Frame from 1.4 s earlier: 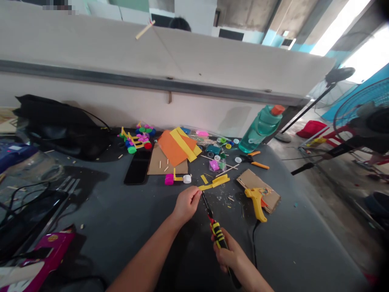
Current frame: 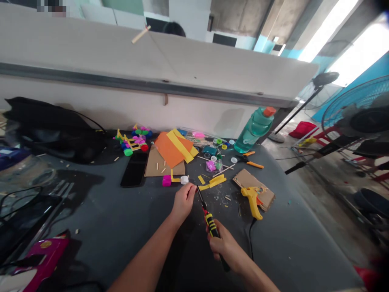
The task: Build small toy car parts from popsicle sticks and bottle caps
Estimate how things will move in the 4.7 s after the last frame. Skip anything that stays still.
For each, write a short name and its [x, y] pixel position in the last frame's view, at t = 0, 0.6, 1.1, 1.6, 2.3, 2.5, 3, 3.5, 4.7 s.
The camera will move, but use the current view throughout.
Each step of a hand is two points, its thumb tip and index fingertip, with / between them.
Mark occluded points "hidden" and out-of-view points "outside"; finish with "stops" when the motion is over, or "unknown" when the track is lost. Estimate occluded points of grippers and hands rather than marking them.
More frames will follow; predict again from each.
right hand: [212, 244]/[207, 232] [210, 243]/[208, 231] [209, 248]/[207, 235] [210, 241]/[209, 232] [209, 236]/[209, 230] [209, 237]/[209, 230] [211, 245]/[208, 233] [211, 244]/[208, 232] [203, 238]/[204, 228]

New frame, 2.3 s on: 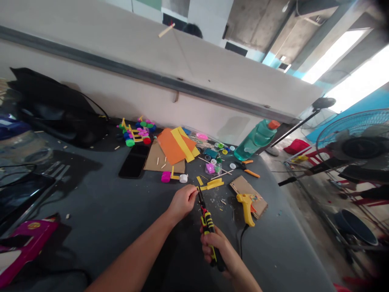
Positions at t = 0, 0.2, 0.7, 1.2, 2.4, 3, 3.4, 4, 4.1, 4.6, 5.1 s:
yellow and black snips: [207, 219] [207, 219] [207, 222] [206, 221] [203, 219] [210, 214] [209, 210] [213, 211] [210, 216] [206, 219] [206, 221]
right hand: [204, 236]/[203, 230] [204, 237]/[204, 230] [205, 245]/[203, 233] [205, 244]/[202, 233] [197, 237]/[198, 228] [205, 231]/[205, 224] [205, 224]/[205, 219] [210, 226]/[208, 220] [209, 232]/[207, 224] [205, 236]/[203, 228] [200, 237]/[202, 230]

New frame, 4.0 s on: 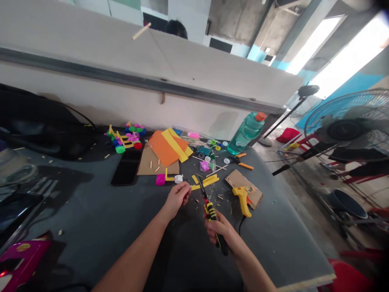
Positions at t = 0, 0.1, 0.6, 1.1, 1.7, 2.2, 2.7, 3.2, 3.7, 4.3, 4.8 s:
yellow and black snips: [209, 208] [207, 213] [203, 217] [204, 218] [208, 192] [211, 202] [207, 208] stops
right hand: [207, 223]/[205, 217] [206, 229]/[204, 221] [202, 233]/[201, 226] [199, 235]/[200, 228] [207, 205]/[215, 192] [217, 215]/[216, 197] [216, 223]/[214, 205] stops

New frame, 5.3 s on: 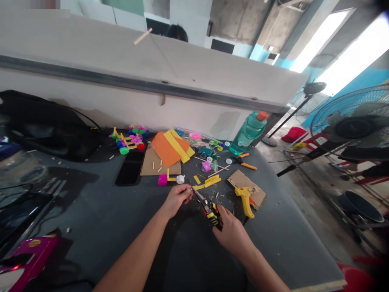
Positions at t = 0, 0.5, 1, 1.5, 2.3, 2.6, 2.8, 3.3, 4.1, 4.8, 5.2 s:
yellow and black snips: [210, 211] [211, 212] [210, 193] [212, 189] [212, 189] [212, 189] [212, 189] [212, 189] [207, 186] [206, 190] [202, 195]
small wooden stick piece: [191, 188] [192, 189] [193, 189] [194, 188] [199, 190] [200, 190] [200, 189] [196, 191] [195, 188] [191, 184] [188, 182]
left hand: [193, 189]/[192, 195] [195, 191]/[194, 196] [193, 189]/[193, 195] [196, 189]/[196, 196] [197, 189]/[196, 195] [199, 192]/[199, 191] [198, 192]/[199, 190] [198, 192]/[198, 190] [198, 189]/[195, 189] [194, 185]/[193, 184] [191, 184]/[190, 186]
right hand: [218, 226]/[215, 206] [218, 228]/[216, 207] [212, 207]/[219, 196] [206, 192]/[202, 184] [206, 189]/[204, 188] [204, 189]/[202, 188] [205, 188]/[202, 187] [199, 193]/[197, 194] [204, 201]/[211, 187] [211, 210]/[213, 195] [207, 215]/[209, 203]

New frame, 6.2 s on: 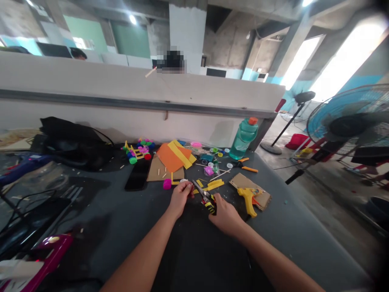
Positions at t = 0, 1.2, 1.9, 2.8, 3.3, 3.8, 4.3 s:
right hand: [213, 214]/[213, 202] [216, 220]/[216, 208] stops

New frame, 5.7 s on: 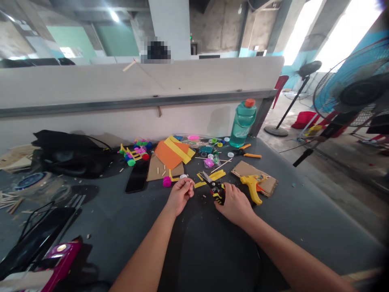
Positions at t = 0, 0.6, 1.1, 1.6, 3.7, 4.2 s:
small wooden stick piece: [191, 182] [190, 184] [152, 168] hidden hidden [216, 186]
small wooden stick piece: [157, 170] [157, 170] [157, 170] hidden hidden [214, 185]
left hand: [192, 183]/[193, 184] [192, 182]/[193, 186] [152, 168]/[151, 170] [158, 171]/[157, 172] [163, 163]/[161, 163] [221, 189]/[217, 194]
right hand: [218, 202]/[223, 190] [217, 196]/[225, 181] [217, 197]/[223, 181] [217, 197]/[221, 182] [217, 198]/[221, 183] [216, 193]/[218, 186]

